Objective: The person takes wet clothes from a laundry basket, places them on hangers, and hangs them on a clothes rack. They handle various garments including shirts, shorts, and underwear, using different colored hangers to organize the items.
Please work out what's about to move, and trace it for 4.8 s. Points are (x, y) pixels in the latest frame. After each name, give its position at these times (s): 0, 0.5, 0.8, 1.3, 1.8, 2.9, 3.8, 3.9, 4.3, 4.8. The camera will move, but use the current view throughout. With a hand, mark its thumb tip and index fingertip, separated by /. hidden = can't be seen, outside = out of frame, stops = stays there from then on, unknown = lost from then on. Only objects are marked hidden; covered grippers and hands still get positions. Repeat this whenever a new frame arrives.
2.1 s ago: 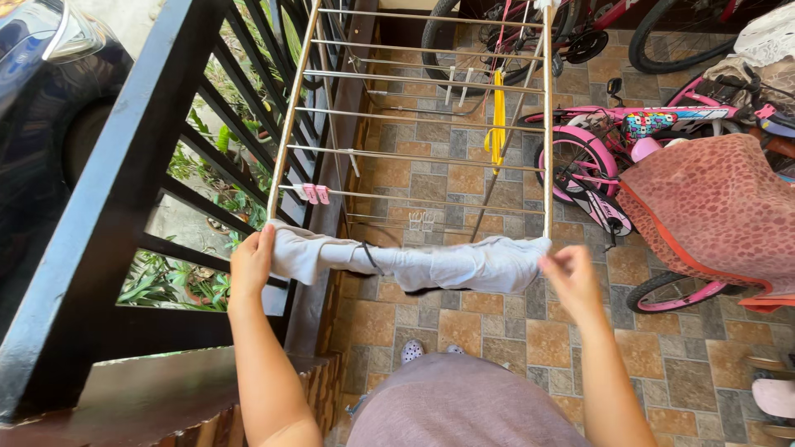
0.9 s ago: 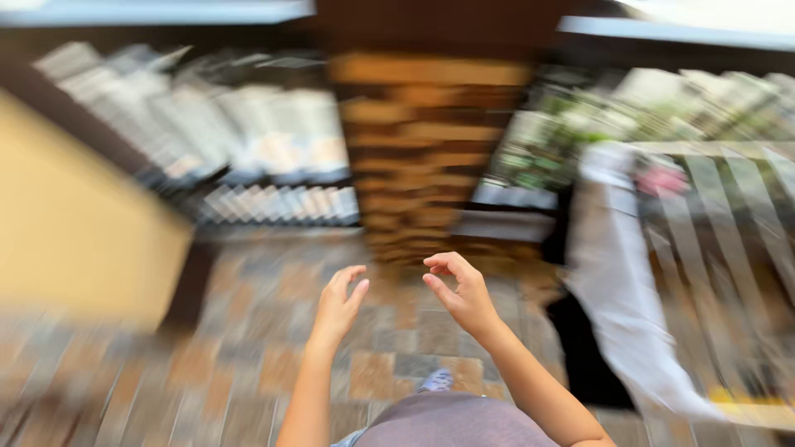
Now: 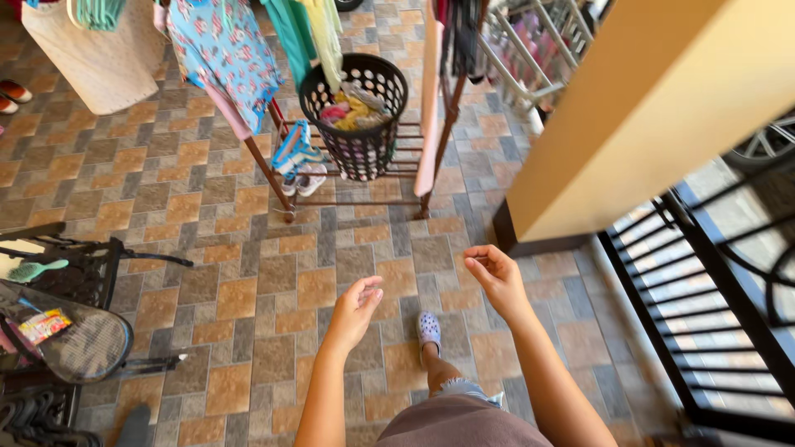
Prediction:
yellow tank top: (354, 113) (354, 113) (354, 113) (354, 109) (354, 81) (345, 34) (208, 28) (204, 49) (178, 119) (188, 115)
left hand: (381, 292)/(380, 280) (335, 182)/(335, 178) (317, 157)/(317, 155) (309, 115)/(309, 116) (319, 102)/(320, 101) (312, 27)/(315, 32) (209, 63)/(186, 38) (199, 96)/(187, 75) (114, 117)/(105, 102) (174, 116)/(189, 123)
right hand: (468, 261)/(468, 257) (410, 150)/(409, 150) (374, 143)/(374, 144) (349, 124)/(347, 122) (362, 81)/(364, 75) (383, 16)/(383, 24) outside/(195, 6) outside/(206, 2) (233, 89)/(234, 93) (174, 96)/(166, 93)

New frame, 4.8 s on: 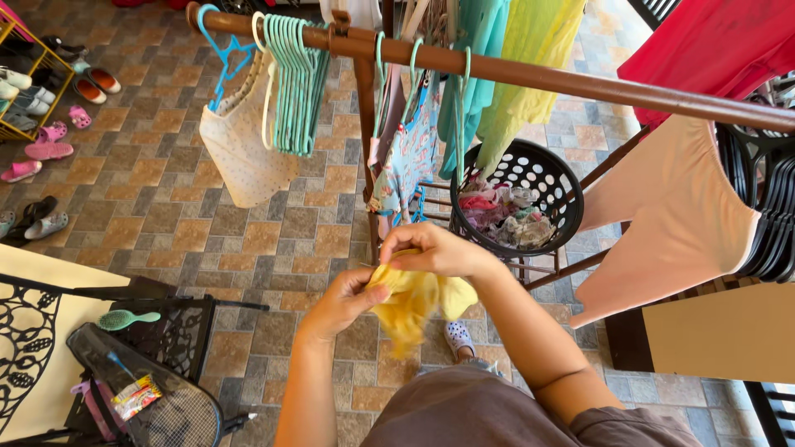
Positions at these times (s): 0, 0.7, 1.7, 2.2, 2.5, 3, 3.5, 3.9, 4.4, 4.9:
yellow tank top: (416, 302) (402, 289) (357, 299) (306, 300) (293, 297) (335, 297) (358, 284) (412, 288) (401, 282) (431, 238)
mint green plastic hanger: (462, 115) (476, 153) (412, 226) (413, 229) (342, 256) (353, 274) (393, 268) (406, 258) (403, 264) (430, 228)
left hand: (386, 286)/(394, 285) (402, 248)/(405, 250) (310, 231)/(320, 225) (269, 254)/(279, 246) (236, 246)/(246, 238) (248, 235)/(245, 228) (302, 219)/(296, 198) (403, 293)/(394, 296) (379, 316)/(369, 311) (413, 278)/(407, 278)
right hand: (395, 263)/(386, 259) (465, 125)/(468, 122) (413, 279)/(420, 253) (396, 277)/(405, 253) (360, 302)/(362, 281) (397, 298)/(392, 282) (409, 280)/(412, 279) (413, 246)/(410, 242) (401, 253)/(411, 253) (430, 242)/(430, 225)

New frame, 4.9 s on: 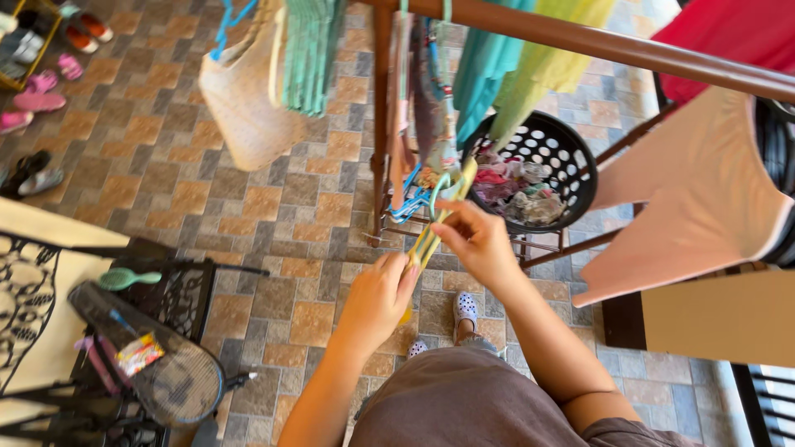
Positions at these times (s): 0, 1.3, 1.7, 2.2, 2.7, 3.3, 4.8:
yellow tank top: (437, 226) (460, 133) stops
mint green plastic hanger: (437, 217) (483, 73) stops
white printed garment: (534, 205) (545, 217) (589, 171) (590, 144) (526, 185) (563, 222) (718, 235)
left hand: (417, 270)/(411, 268) (560, 161)/(573, 145) (587, 180)/(577, 159) (574, 116)/(577, 90) (515, 161)/(521, 133) (570, 238)/(566, 223) (767, 200)/(771, 192)
right hand: (436, 231)/(437, 211) (554, 225)/(546, 207) (606, 139)/(605, 128) (652, 123)/(657, 116) (564, 205)/(556, 194) (589, 256)/(573, 227) outside

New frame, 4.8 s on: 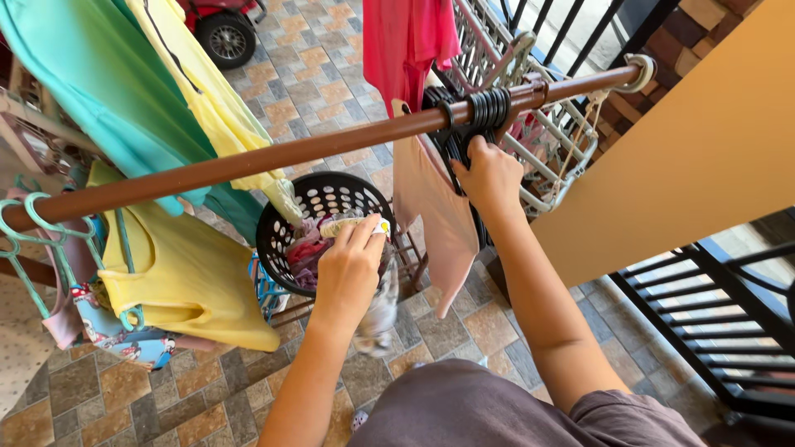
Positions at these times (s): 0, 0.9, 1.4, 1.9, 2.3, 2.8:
white printed garment: (373, 286) (371, 251) (384, 236) (388, 249) (387, 289) (369, 271)
black plastic hanger: (462, 155) (581, 259) (427, 258) (396, 234) (389, 238) (392, 220)
left hand: (374, 248)/(379, 238) (332, 220)/(345, 195) (392, 241)/(399, 224) (405, 329)/(382, 330) (330, 255)/(325, 246) (264, 257)/(266, 250)
right hand: (458, 164)/(476, 160) (580, 264)/(582, 247) (415, 250)/(415, 223) (393, 221)/(399, 207) (399, 254)/(401, 243) (419, 228)/(418, 225)

